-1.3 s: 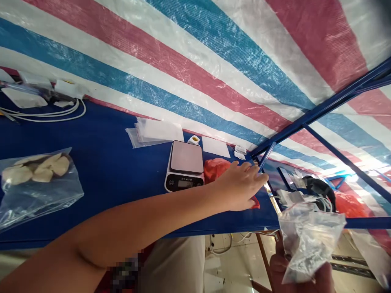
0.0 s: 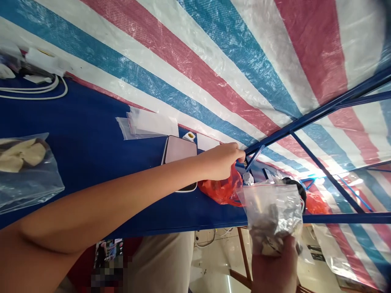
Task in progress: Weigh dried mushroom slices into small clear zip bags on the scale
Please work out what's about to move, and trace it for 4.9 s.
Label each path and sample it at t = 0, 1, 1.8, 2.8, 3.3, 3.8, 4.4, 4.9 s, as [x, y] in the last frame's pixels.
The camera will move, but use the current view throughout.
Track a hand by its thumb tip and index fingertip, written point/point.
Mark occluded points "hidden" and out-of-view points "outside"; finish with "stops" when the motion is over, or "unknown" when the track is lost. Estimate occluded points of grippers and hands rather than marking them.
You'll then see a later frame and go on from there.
small clear zip bag: [272, 213] [237, 170] [238, 172] [240, 167] [263, 173] [243, 235] [148, 207] [147, 205]
small clear zip bag: [275, 218] [237, 170] [238, 172] [240, 167] [263, 175] [243, 241] [145, 212] [144, 211]
left hand: [228, 165]/[242, 166] [223, 166]/[228, 166] [228, 164]/[227, 165] [238, 152]/[244, 146] [232, 153]/[240, 147] [222, 258]/[236, 203] [132, 190]/[131, 177] [135, 185]/[137, 174]
right hand: [280, 231]/[280, 217] [226, 173]/[227, 165] [234, 174]/[236, 171] [251, 163]/[252, 164] [280, 169]/[277, 171] unknown

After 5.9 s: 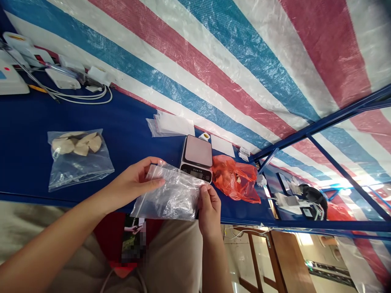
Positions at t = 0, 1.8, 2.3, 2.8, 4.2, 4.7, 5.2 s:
small clear zip bag: [172, 190] [172, 181] [168, 172] [160, 182] [136, 166] [147, 170] [174, 116]
small clear zip bag: [168, 195] [169, 193] [167, 199] [151, 217] [183, 226] stops
left hand: [169, 178]/[165, 166] [154, 170]/[150, 164] [149, 174]/[150, 159] unknown
right hand: [204, 186]/[197, 190] [204, 185]/[196, 189] [201, 187]/[193, 187] [190, 191]/[182, 193] [211, 200]/[206, 209] stops

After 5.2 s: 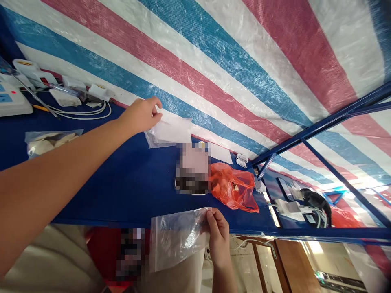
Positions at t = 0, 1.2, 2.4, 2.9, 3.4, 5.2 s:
small clear zip bag: [180, 238] [125, 177] [129, 194] [129, 197] hidden hidden
clear zip bag for mushroom slices: [52, 142] [52, 142] [52, 142] [52, 142] [52, 142] [227, 229]
left hand: [160, 111]/[157, 109] [120, 194]/[130, 174] [98, 222]/[113, 188] unknown
right hand: [209, 211]/[203, 221] [123, 177]/[131, 160] [128, 212]/[142, 183] [150, 209]/[154, 187] [222, 204]/[215, 204] [210, 271]/[206, 214]

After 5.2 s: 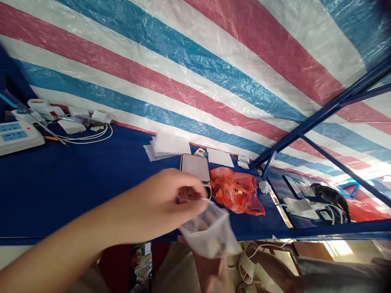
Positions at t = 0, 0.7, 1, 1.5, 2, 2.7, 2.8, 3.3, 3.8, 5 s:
clear zip bag for mushroom slices: [209, 232] [278, 237] [257, 197] [229, 174] [204, 181] [144, 197] [138, 197] [112, 195] [119, 194] hidden
left hand: [204, 202]/[201, 210] [240, 182]/[246, 185] [244, 167]/[245, 161] [236, 162]/[241, 159] [237, 166]/[242, 161] [158, 186]/[155, 174] [141, 184]/[136, 172] [113, 181]/[112, 171] [114, 181]/[107, 173] unknown
right hand: [215, 277]/[209, 220] [285, 256]/[273, 245] [263, 218]/[267, 210] [243, 178]/[246, 180] unknown

